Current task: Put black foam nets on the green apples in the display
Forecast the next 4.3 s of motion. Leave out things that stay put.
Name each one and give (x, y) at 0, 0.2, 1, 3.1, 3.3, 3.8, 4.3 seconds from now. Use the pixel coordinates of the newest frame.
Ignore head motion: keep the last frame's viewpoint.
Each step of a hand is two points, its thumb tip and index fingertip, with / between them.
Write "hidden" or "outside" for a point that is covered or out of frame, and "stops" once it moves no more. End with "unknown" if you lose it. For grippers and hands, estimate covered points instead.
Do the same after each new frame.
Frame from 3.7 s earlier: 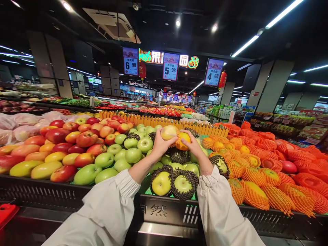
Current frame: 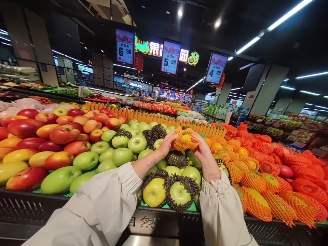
orange: (184, 141) (181, 138) (181, 139) (211, 147) hidden hidden hidden
orange foam net: (184, 139) (183, 138) (181, 139) (210, 145) hidden hidden hidden
black foam net: hidden hidden hidden (188, 132) (188, 132) (188, 132) (186, 145)
left hand: (178, 134)/(180, 132) (178, 132)/(177, 132) (171, 128)/(173, 132) (179, 137)/(179, 132) (175, 138)/(173, 137) (171, 138)/(170, 137) (163, 134)/(158, 136)
right hand: (191, 133)/(190, 131) (188, 132)/(183, 134) (180, 140)/(185, 133) (210, 137)/(217, 138) (212, 122)/(217, 117) (187, 137)/(190, 138) (183, 137)/(184, 138)

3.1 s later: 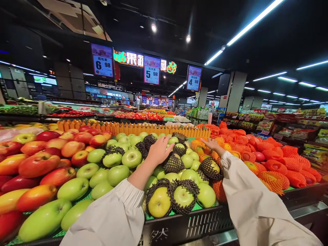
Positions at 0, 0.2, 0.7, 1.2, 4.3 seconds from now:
black foam net: (179, 138) (179, 138) (179, 138) (180, 150) (186, 144)
left hand: (173, 144)/(172, 140) (169, 146)/(167, 144) (165, 146)/(164, 145) (157, 143)/(151, 146) (170, 151)/(172, 137)
right hand: (199, 139)/(205, 138) (199, 126)/(202, 121) (180, 143)/(182, 143) (176, 144)/(176, 144) (176, 142)/(177, 140)

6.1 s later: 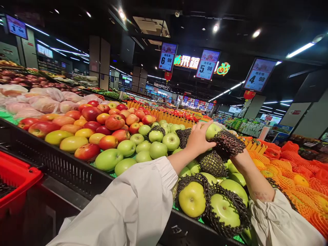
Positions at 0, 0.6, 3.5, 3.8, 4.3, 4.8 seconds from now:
green apple: (214, 133) (219, 139) (220, 144) (219, 142) (224, 143) (238, 137)
black foam net: hidden (227, 141) (222, 145) (221, 142) (226, 143) (239, 137)
left hand: (215, 143)/(214, 122) (216, 150)/(224, 131) (222, 154)/(223, 131) (219, 153)/(220, 131) (223, 152)/(224, 125) (221, 146)/(221, 123)

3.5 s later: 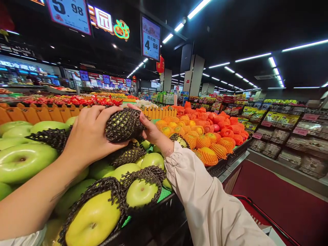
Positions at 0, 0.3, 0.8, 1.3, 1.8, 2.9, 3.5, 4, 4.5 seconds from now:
green apple: (122, 125) (121, 123) (122, 122) (140, 110) (153, 120) (137, 130) hidden hidden hidden
black foam net: (125, 125) (124, 122) (125, 121) (141, 110) (152, 121) (137, 131) hidden hidden hidden
black foam net: (52, 139) (52, 139) (52, 139) (52, 139) (52, 139) (52, 139) (52, 139) (75, 121) (117, 126)
left hand: (128, 135)/(119, 108) (126, 135)/(118, 108) (126, 133)/(115, 100) (121, 128)/(110, 97) (111, 127)/(102, 116) (83, 131)/(65, 137) (71, 135)/(35, 127) (66, 108)/(63, 101) (112, 123)/(107, 112)

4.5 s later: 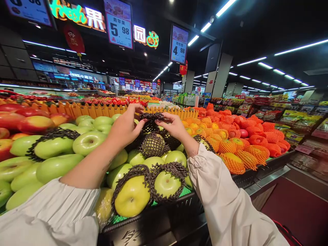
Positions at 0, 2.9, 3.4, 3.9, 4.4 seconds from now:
black foam net: (151, 123) (163, 117) (163, 118) (162, 120) (161, 123)
green apple: (90, 143) (103, 128) (104, 130) (146, 119) (151, 124)
left hand: (146, 120)/(143, 111) (127, 140)/(111, 129) (123, 135)/(106, 125) (145, 125)/(151, 100) (147, 135)/(152, 105)
right hand: (155, 122)/(154, 121) (166, 115)/(168, 116) (167, 114)/(168, 115) unknown

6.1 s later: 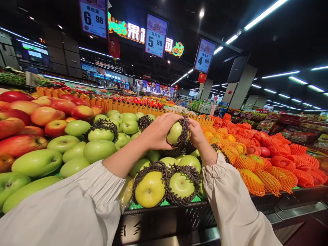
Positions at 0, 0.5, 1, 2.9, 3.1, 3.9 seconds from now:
black foam net: (184, 133) (164, 106) (170, 116) (174, 122) (176, 130) (182, 120)
green apple: (175, 133) (157, 109) (164, 118) (179, 118) (175, 124) (173, 121)
left hand: (174, 144)/(185, 119) (169, 120)/(154, 92) (166, 130)/(161, 106) (169, 131)/(173, 107) (174, 137)/(175, 113) (173, 135)/(171, 110)
right hand: (184, 123)/(179, 123) (188, 114)/(184, 117) (176, 126)/(177, 115) (176, 125)/(184, 113) (172, 132)/(178, 115) (200, 113)/(188, 109)

